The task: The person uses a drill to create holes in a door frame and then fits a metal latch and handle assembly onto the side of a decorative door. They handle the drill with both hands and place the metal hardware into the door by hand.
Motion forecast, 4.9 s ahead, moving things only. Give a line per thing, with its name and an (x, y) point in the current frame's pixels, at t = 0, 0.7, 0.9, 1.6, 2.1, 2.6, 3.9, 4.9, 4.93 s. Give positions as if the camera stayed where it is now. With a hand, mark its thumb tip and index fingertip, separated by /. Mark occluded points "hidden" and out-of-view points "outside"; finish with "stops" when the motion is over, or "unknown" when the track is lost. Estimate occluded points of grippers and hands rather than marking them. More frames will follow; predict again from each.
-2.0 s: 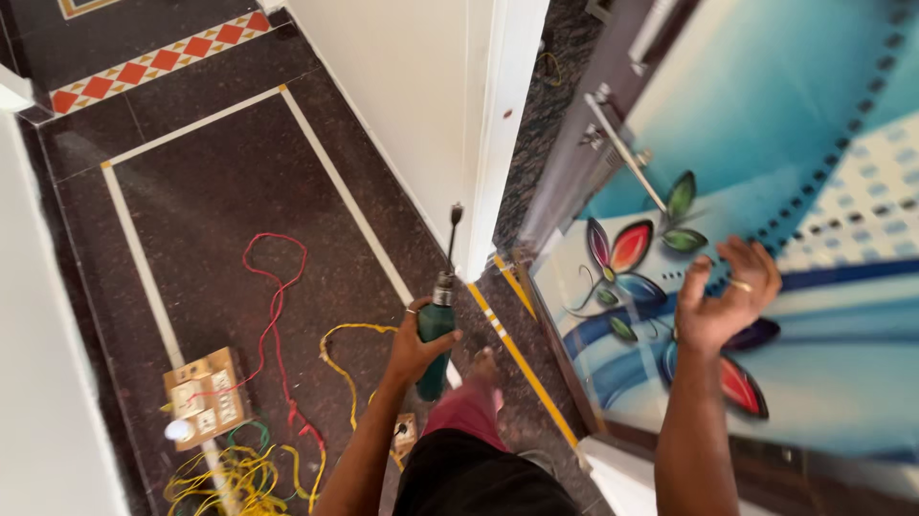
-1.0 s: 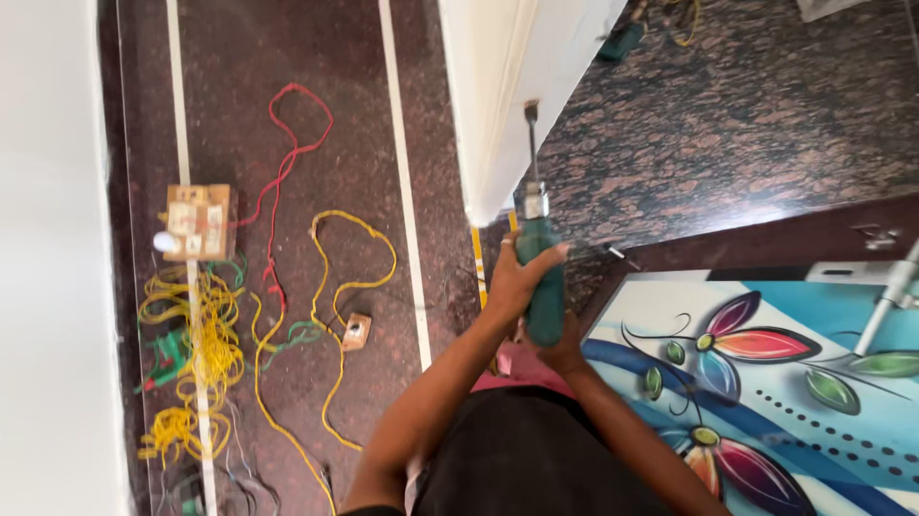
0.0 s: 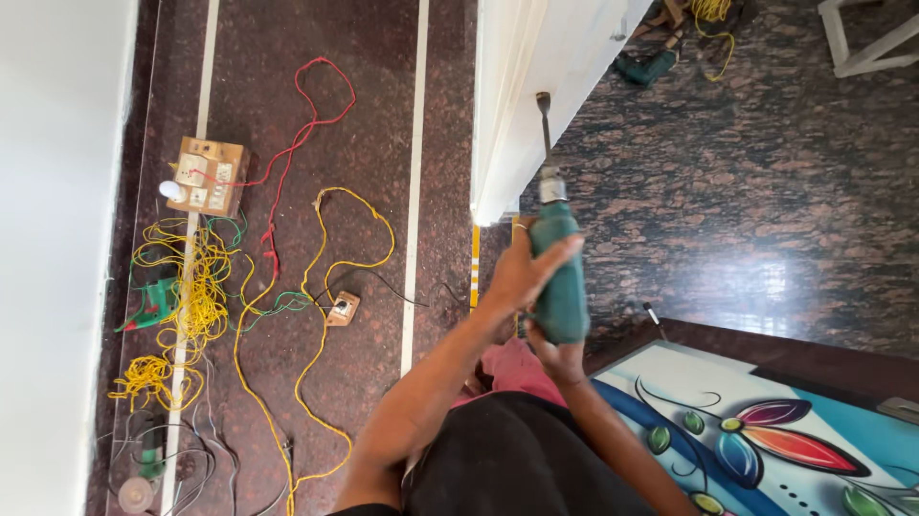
green corded electric drill with long bit: (557, 258) (524, 262) (522, 265) (528, 260) (527, 261) (535, 243) stops
left hand: (574, 243)/(546, 221) (541, 248)/(526, 217) (534, 249)/(527, 215) (537, 244)/(537, 211) (536, 236)/(534, 205) (559, 244)/(530, 203) stops
right hand: (529, 320)/(544, 296) (512, 333)/(560, 279) (522, 334)/(558, 278) (528, 328)/(564, 272) (541, 327)/(561, 268) (545, 328)/(568, 258) (533, 326)/(562, 258) stops

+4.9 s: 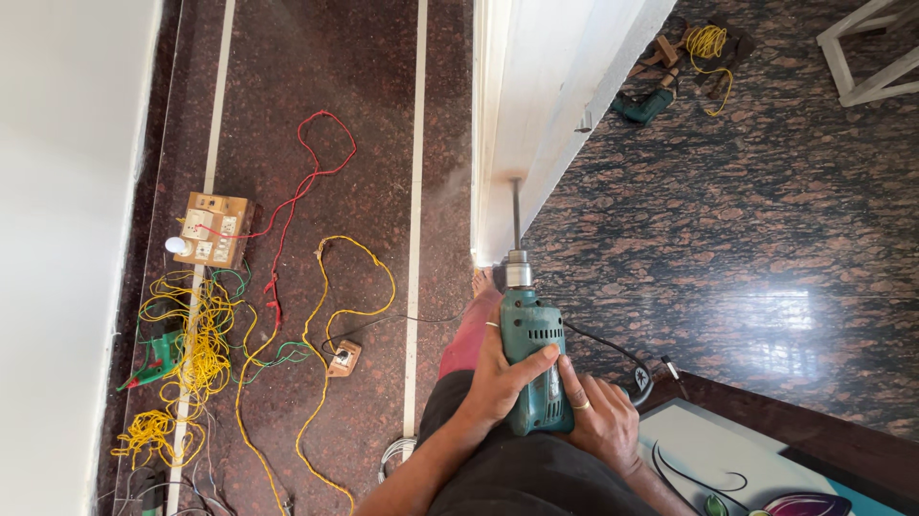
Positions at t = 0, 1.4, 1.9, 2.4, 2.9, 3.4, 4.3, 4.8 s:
left hand: (554, 350)/(531, 302) (570, 345)/(517, 285) (556, 349)/(528, 293) stops
right hand: (536, 420)/(566, 353) (549, 405)/(576, 351) (556, 394)/(568, 350) (553, 409)/(573, 361) (559, 407)/(573, 359) (561, 408)/(572, 359) (558, 410)/(572, 361) (553, 412)/(576, 360)

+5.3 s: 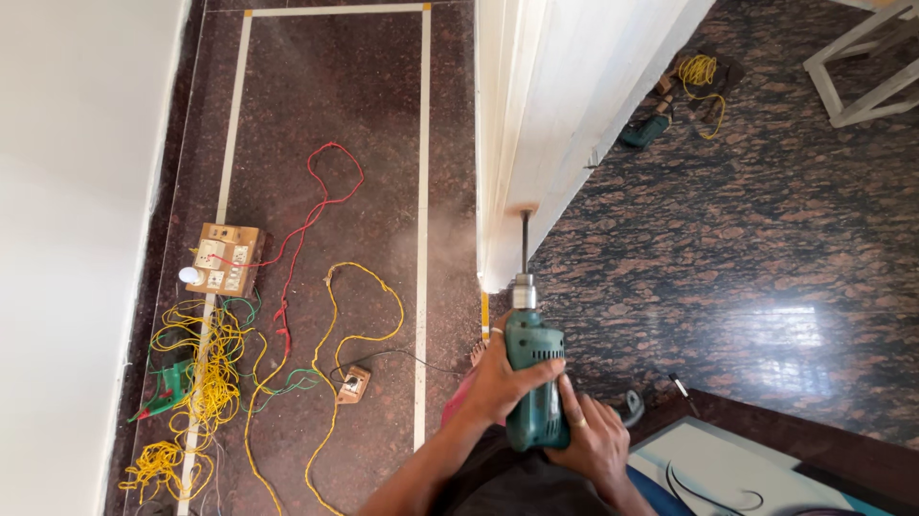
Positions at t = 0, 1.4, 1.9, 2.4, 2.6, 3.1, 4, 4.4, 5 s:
left hand: (561, 367)/(529, 314) (557, 351)/(535, 309) (551, 357)/(537, 316) (546, 351)/(542, 312) stops

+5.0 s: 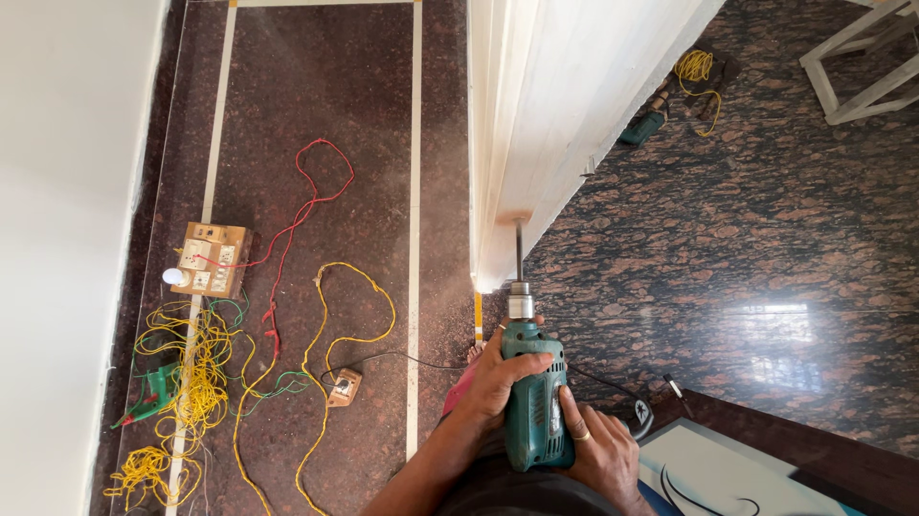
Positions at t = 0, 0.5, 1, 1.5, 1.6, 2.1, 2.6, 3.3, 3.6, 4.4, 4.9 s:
right hand: (537, 456)/(567, 386) (539, 453)/(568, 385) (549, 442)/(569, 386) stops

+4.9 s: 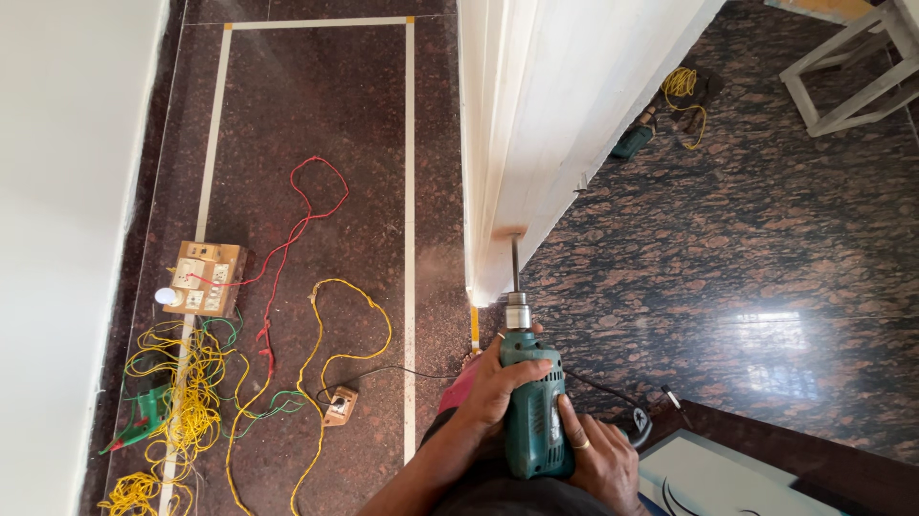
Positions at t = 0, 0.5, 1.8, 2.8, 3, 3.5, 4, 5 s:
green corded electric drill with long bit: (533, 384) (533, 381) (525, 368) (529, 370) (530, 370) (527, 374) (526, 365) (529, 349)
left hand: (543, 367)/(537, 328) (547, 364)/(537, 329) (535, 341)/(533, 327) (533, 349)/(536, 324) (538, 346)/(534, 323) (532, 350)/(533, 324) (534, 342)/(534, 318) (534, 321)/(536, 300)
right hand: (547, 451)/(568, 392) (539, 455)/(568, 389) (542, 443)/(558, 374) (551, 451)/(556, 380) (549, 446)/(562, 379) (545, 449)/(560, 383) (542, 444)/(557, 375) (550, 426)/(554, 353)

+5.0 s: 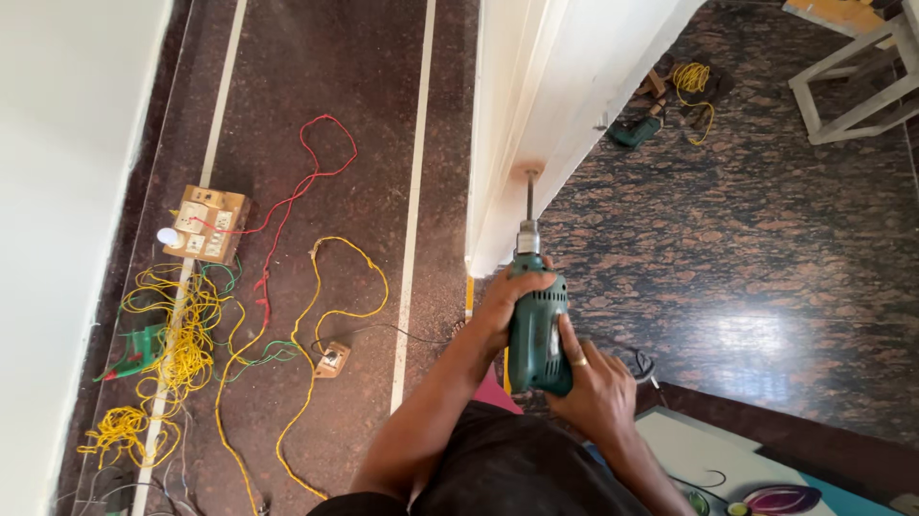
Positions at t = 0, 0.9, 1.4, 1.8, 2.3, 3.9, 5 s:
green corded electric drill with long bit: (537, 308) (533, 302) (527, 320) (468, 380) (173, 394) (316, 329) (300, 279)
blue floral decorative door with metal latch: (754, 466) (754, 466) (754, 466) (754, 466) (754, 466) hidden (591, 509)
left hand: (545, 279)/(547, 262) (539, 275)/(545, 262) (536, 295)/(539, 280) (449, 371)/(461, 332) (204, 411)/(161, 383) (342, 343)/(328, 334) (315, 297)/(308, 265)
right hand: (550, 385)/(563, 312) (543, 374)/(558, 308) (536, 393)/(556, 330) (482, 446)/(505, 378) (505, 388)/(524, 358) unknown

